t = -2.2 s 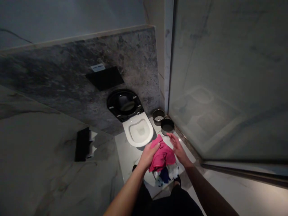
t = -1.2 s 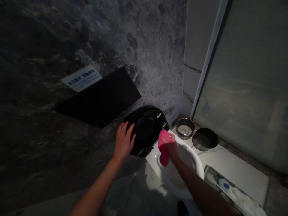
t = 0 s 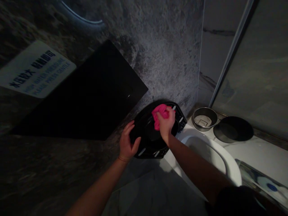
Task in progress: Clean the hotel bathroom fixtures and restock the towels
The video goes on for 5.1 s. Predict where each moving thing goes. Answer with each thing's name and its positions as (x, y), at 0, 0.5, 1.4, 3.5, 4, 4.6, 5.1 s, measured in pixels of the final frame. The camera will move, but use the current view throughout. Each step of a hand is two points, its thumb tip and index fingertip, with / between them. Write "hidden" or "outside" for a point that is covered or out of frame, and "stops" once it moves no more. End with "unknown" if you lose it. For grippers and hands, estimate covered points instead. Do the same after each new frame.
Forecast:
pink cleaning cloth: (160, 115) (147, 143) (173, 118) hidden hidden (180, 139) (177, 143)
black toilet seat: (154, 132) (154, 128) (151, 133) (151, 129) (152, 127) stops
black toilet lid: (152, 130) (154, 126) (152, 130) (154, 127) (155, 126) stops
right hand: (157, 115)/(158, 112) (140, 155)/(136, 154) (172, 117)/(170, 115) unknown

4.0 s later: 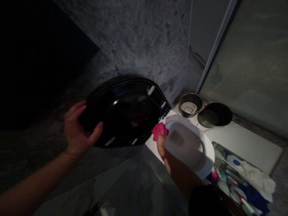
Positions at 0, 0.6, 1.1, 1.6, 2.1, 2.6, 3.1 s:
pink cleaning cloth: hidden (163, 126) (159, 130) (157, 133) (155, 135) (147, 142) hidden

